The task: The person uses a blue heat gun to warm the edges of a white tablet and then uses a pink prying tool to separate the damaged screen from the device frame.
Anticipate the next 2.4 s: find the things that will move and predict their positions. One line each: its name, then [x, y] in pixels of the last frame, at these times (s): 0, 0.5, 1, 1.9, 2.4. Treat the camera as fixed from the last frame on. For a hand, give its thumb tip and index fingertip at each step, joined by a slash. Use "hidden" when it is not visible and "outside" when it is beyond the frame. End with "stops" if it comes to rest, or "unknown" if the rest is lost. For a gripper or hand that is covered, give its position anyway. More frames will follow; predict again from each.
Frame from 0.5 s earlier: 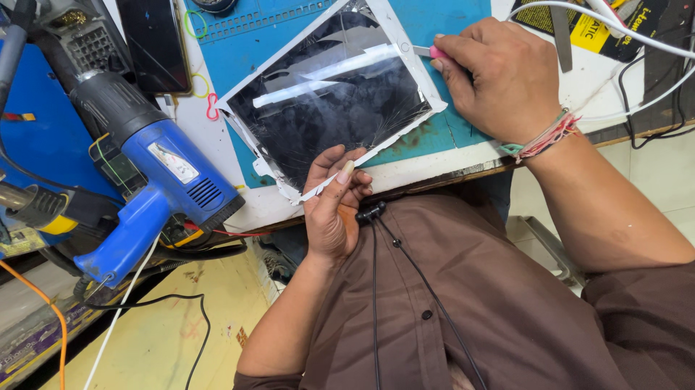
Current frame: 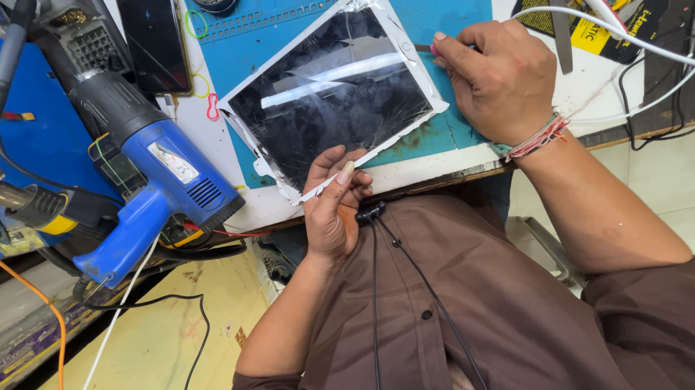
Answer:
pink prying tool: [430, 49] [429, 34] [426, 32] [427, 32] [421, 27]
right hand: [447, 55]/[441, 45] [452, 42]/[442, 31] [459, 35]/[440, 27] [454, 40]/[440, 30] [448, 31]/[437, 22]

